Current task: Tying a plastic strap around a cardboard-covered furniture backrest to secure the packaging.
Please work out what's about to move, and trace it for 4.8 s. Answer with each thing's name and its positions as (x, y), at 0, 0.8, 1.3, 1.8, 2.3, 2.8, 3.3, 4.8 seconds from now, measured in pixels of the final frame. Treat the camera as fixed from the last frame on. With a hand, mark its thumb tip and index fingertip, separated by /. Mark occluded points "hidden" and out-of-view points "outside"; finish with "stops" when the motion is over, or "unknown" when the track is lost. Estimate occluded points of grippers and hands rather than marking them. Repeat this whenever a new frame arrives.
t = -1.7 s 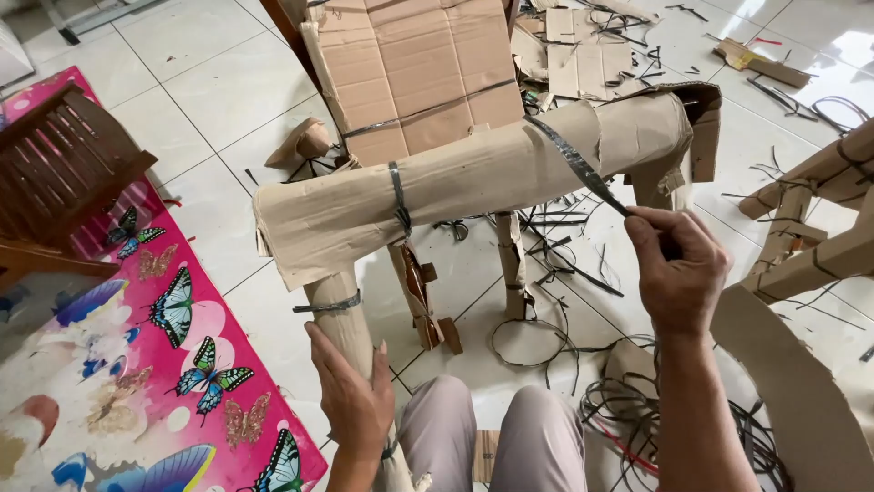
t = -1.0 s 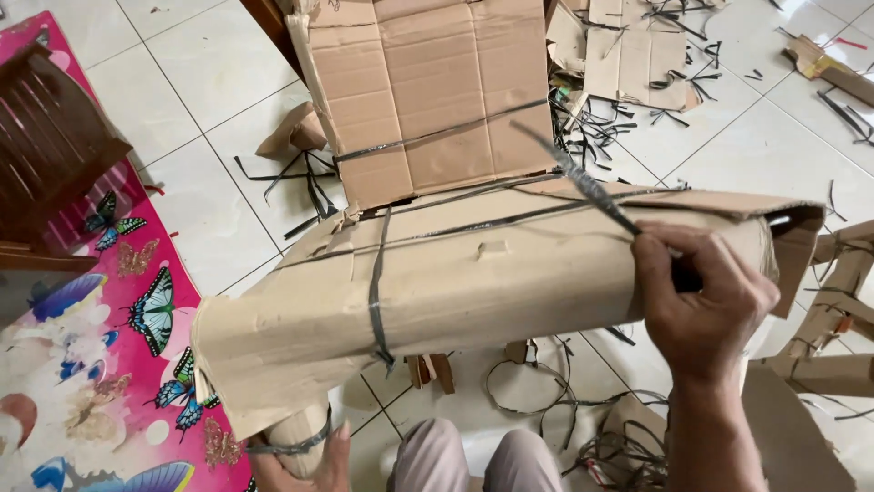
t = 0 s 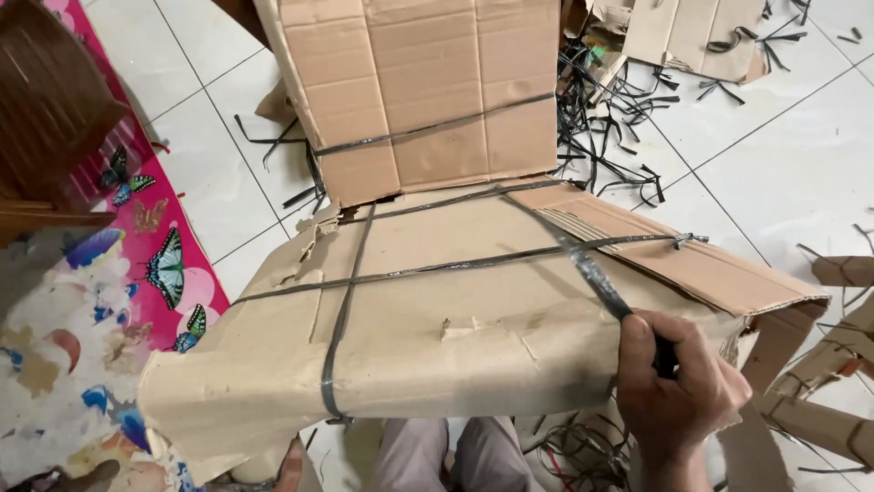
black plastic strap: (605, 290) (512, 284) (532, 312) (563, 293) (572, 282) (569, 280) (563, 275) (598, 300)
left hand: (288, 435)/(248, 426) (263, 443)/(156, 460) (488, 427)/(483, 339) (548, 422)/(525, 298) (552, 409)/(563, 308) (554, 414)/(563, 311) (553, 414)/(569, 330) (558, 373)/(583, 331)
right hand: (648, 309)/(641, 322) (519, 316)/(517, 314) (477, 222)/(488, 228) (496, 204)/(484, 197) (498, 204)/(502, 208) (477, 197)/(478, 202) (469, 192)/(475, 200) (478, 193)/(484, 198)

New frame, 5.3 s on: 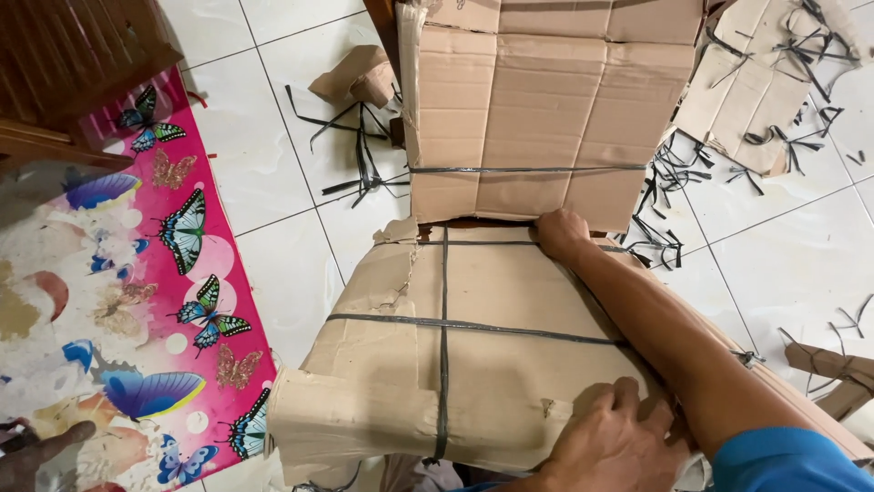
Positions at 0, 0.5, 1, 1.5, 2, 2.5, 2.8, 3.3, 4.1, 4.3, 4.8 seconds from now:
black plastic strap: (642, 366) (629, 336) (624, 335) (627, 344) (634, 343) (635, 346) (633, 351) (636, 347) (626, 346) hidden hidden
left hand: (671, 445)/(679, 426) (683, 459)/(696, 421) outside/(692, 447) outside/(684, 450) (688, 491)/(685, 443) outside/(681, 432) outside/(707, 432) outside/(697, 453) (672, 476)/(673, 433) (558, 386)/(515, 305) (472, 308)/(479, 268)
right hand: (536, 230)/(544, 236) (543, 234)/(533, 228) (539, 240)/(530, 237) (525, 229)/(527, 238) (528, 235)/(533, 238) (539, 241)/(531, 232) (553, 252)/(544, 248) (545, 233)/(533, 239) (496, 222)/(526, 235) (495, 220)/(525, 234) (507, 224)/(523, 227)

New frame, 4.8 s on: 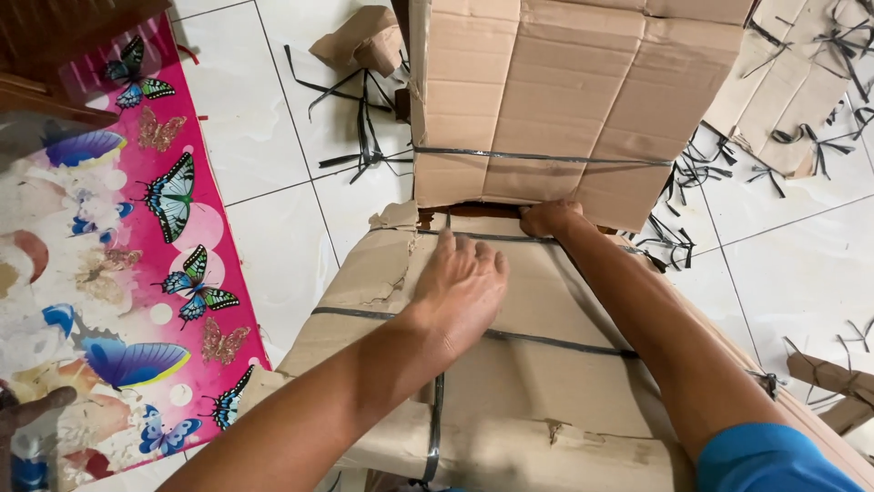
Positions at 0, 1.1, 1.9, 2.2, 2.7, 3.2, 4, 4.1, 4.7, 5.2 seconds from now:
black plastic strap: hidden (594, 274) (693, 390) (663, 339) (692, 383) (671, 351) (667, 351) (666, 351) (678, 379) (668, 365)
left hand: (485, 305)/(495, 261) (516, 253)/(511, 258) (538, 209)/(534, 213) (542, 213)/(531, 218) (545, 212)/(535, 216) stops
right hand: (523, 213)/(539, 217) (523, 219)/(540, 224) (542, 226)/(551, 226) (552, 227)/(547, 214) (560, 220)/(560, 221) (568, 225)/(563, 222) (575, 230)/(569, 227) (578, 231)/(572, 230) (568, 231)/(567, 223) (570, 231)/(567, 230)

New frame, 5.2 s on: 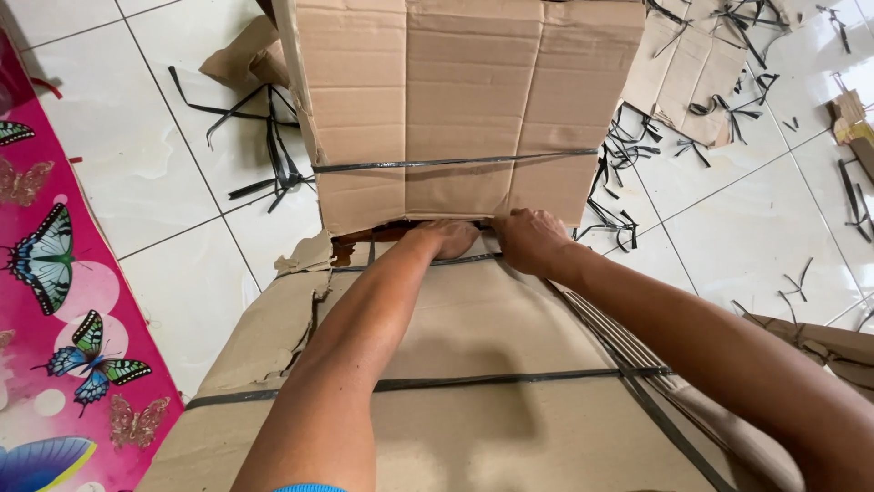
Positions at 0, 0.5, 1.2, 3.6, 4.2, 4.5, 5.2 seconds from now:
black plastic strap: (628, 376) (622, 375) (564, 317) (544, 428) outside outside outside
left hand: (481, 224)/(472, 230) (478, 226)/(470, 231) (478, 234)/(466, 245) (490, 233)/(479, 235) (487, 248)/(474, 245) (501, 318)/(477, 324) outside
right hand: (504, 242)/(502, 241) (517, 252)/(512, 252) (609, 431)/(599, 373) outside outside outside outside

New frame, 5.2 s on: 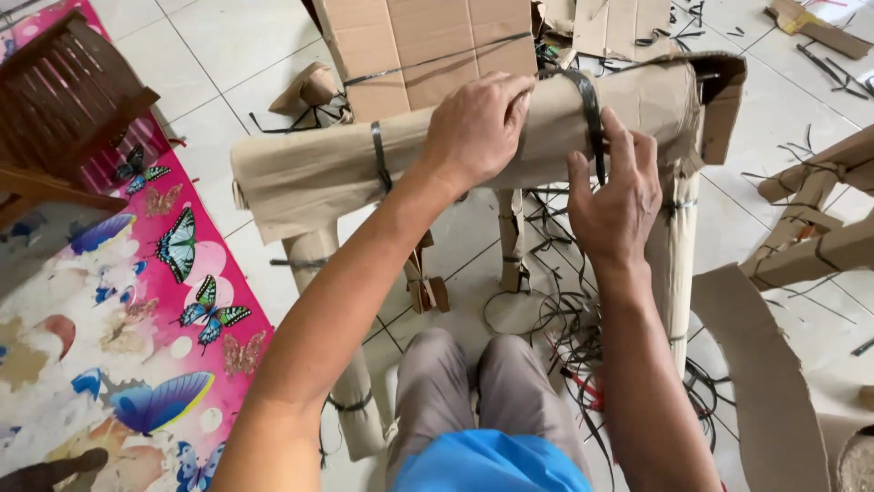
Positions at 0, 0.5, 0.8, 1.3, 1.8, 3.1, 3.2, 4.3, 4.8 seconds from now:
black plastic strap: (590, 107) (586, 127) stops
left hand: (524, 97)/(530, 88) (493, 186)/(502, 150) (512, 239)/(520, 203) (522, 327)/(535, 307) (510, 330)/(524, 315) (522, 324)/(521, 323) (516, 327)/(514, 326) (513, 359)/(512, 351) (513, 380)/(513, 368)
right hand: (578, 158)/(610, 112) (574, 250)/(599, 215) (554, 282)/(575, 250) (538, 334)/(548, 312) (684, 145)/(745, 150) (603, 252)/(606, 245) (574, 268)/(573, 261) (601, 290)/(616, 273) (593, 325)/(604, 308)

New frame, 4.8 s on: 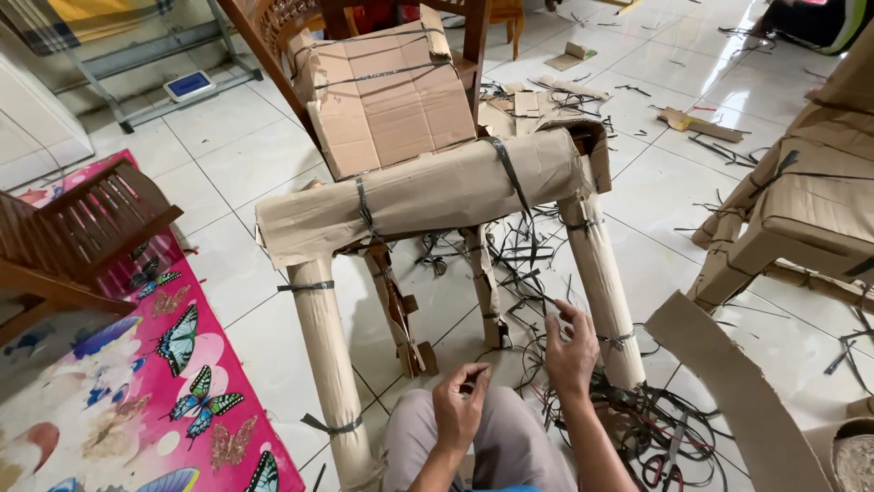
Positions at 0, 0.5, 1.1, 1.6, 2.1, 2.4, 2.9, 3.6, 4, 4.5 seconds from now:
black plastic strap: (509, 171) (509, 171) (509, 171) (509, 171) (499, 165) (541, 121) (540, 61) (545, 37) outside (506, 28)
left hand: (488, 372)/(488, 365) (464, 314)/(464, 313) (446, 256)/(434, 260) (480, 239)/(471, 238) (489, 248)/(487, 246) (462, 268)/(465, 269) (490, 268)/(491, 281) (507, 256)/(503, 266) (498, 224)/(498, 228) (515, 186)/(502, 192)
right hand: (548, 316)/(556, 303) (515, 305)/(520, 294) (506, 278)/(512, 270) (498, 278)/(498, 276) unknown

